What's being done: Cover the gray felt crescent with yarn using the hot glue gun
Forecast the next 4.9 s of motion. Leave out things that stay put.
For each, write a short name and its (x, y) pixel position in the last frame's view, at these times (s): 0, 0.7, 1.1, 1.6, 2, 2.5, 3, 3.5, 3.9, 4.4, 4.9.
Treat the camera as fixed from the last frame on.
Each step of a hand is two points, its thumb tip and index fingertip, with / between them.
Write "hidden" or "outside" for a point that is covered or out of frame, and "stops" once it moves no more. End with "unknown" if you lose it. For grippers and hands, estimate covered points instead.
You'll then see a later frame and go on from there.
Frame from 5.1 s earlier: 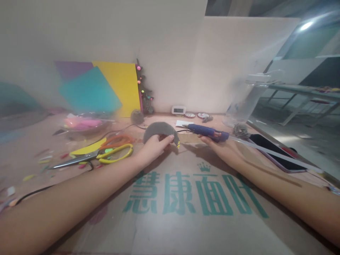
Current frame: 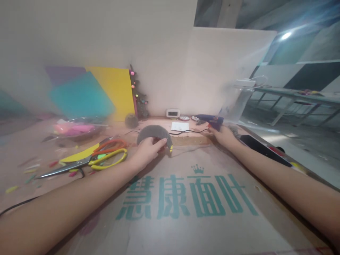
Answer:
gray yarn-wrapped felt crescent: hidden (158, 132) (158, 132) (160, 132) (161, 134) (165, 136) (167, 138) (172, 137) (171, 135) stops
blue hot glue gun: (211, 120) (202, 123) stops
right hand: (209, 127)/(208, 129) (205, 130)/(205, 124) (223, 118)/(225, 120) (183, 154)/(178, 141) (183, 152)/(182, 155) (182, 152)/(183, 156) (185, 149)/(184, 159) (182, 152)/(187, 160) (181, 153)/(183, 158) (180, 155)/(184, 160) (180, 156)/(183, 161)

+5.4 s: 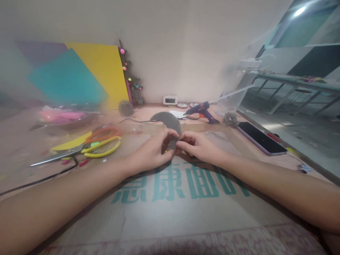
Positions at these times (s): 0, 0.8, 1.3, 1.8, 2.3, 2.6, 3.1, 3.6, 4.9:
gray yarn-wrapped felt crescent: (169, 120) (169, 120) (172, 118) (174, 118) (172, 119) (171, 119) (170, 119) (167, 123) (162, 119)
left hand: (173, 151)/(177, 139) (175, 149)/(177, 140) (176, 145)/(174, 137) (176, 143)/(170, 145) (177, 146)/(167, 149) (177, 145)/(169, 148) (166, 128)/(163, 139) (174, 138)/(167, 145) (167, 127)/(161, 139)
right hand: (176, 144)/(179, 150) (176, 144)/(180, 150) (177, 142)/(180, 146) (178, 140)/(179, 144) (178, 141)/(180, 145) (178, 141)/(178, 145) (178, 140)/(181, 144) (177, 143)/(179, 148) (180, 135)/(181, 139)

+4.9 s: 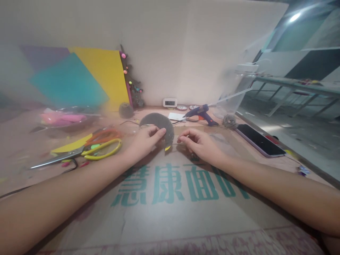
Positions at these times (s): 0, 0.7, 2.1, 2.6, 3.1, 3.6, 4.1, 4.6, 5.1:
gray yarn-wrapped felt crescent: (162, 121) (164, 123) (165, 124) (168, 127) (171, 125) (171, 123) stops
left hand: (167, 129)/(160, 142) (167, 132)/(164, 139) (169, 133)/(164, 142) (173, 139)/(166, 148) (177, 151)/(176, 140) (175, 153)/(176, 141) (175, 152)/(176, 142) (174, 150)/(176, 142) (176, 153)/(176, 142)
right hand: (180, 137)/(181, 142) (177, 146)/(172, 148) (181, 140)/(182, 140) (179, 144)/(182, 150) (181, 140)/(184, 148) (180, 141)/(184, 149) stops

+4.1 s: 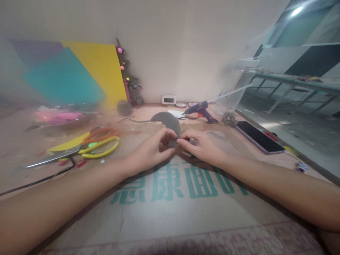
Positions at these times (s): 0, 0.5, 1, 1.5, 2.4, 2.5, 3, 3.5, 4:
gray yarn-wrapped felt crescent: (170, 120) (170, 119) (169, 118) (169, 121) (157, 117) stops
left hand: (174, 149)/(175, 139) (173, 148)/(175, 139) (175, 151)/(175, 139) (172, 141)/(174, 136) (165, 132)/(164, 128) (164, 131)/(163, 127) (164, 132)/(163, 128) stops
right hand: (178, 140)/(184, 149) (178, 141)/(182, 149) (178, 141)/(183, 149) (179, 139)/(181, 146) (185, 131)/(189, 139) (185, 131)/(188, 139) (187, 132)/(189, 136) (193, 136)/(196, 140) (187, 127)/(186, 133)

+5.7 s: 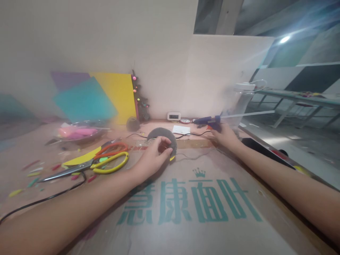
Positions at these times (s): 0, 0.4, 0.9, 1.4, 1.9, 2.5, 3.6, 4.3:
gray yarn-wrapped felt crescent: (165, 134) (160, 130) (162, 131) (175, 138) (174, 151) (163, 130) (155, 129) (154, 129)
blue hot glue gun: hidden (208, 127) (204, 135) (203, 141) (199, 146) (200, 140) (197, 142) (193, 147)
left hand: (171, 149)/(170, 145) (165, 144)/(165, 140) (168, 145)/(166, 141) (176, 157)/(177, 153) (180, 152)/(173, 158) (167, 140)/(165, 143) (161, 136)/(161, 135) (161, 136)/(160, 136)

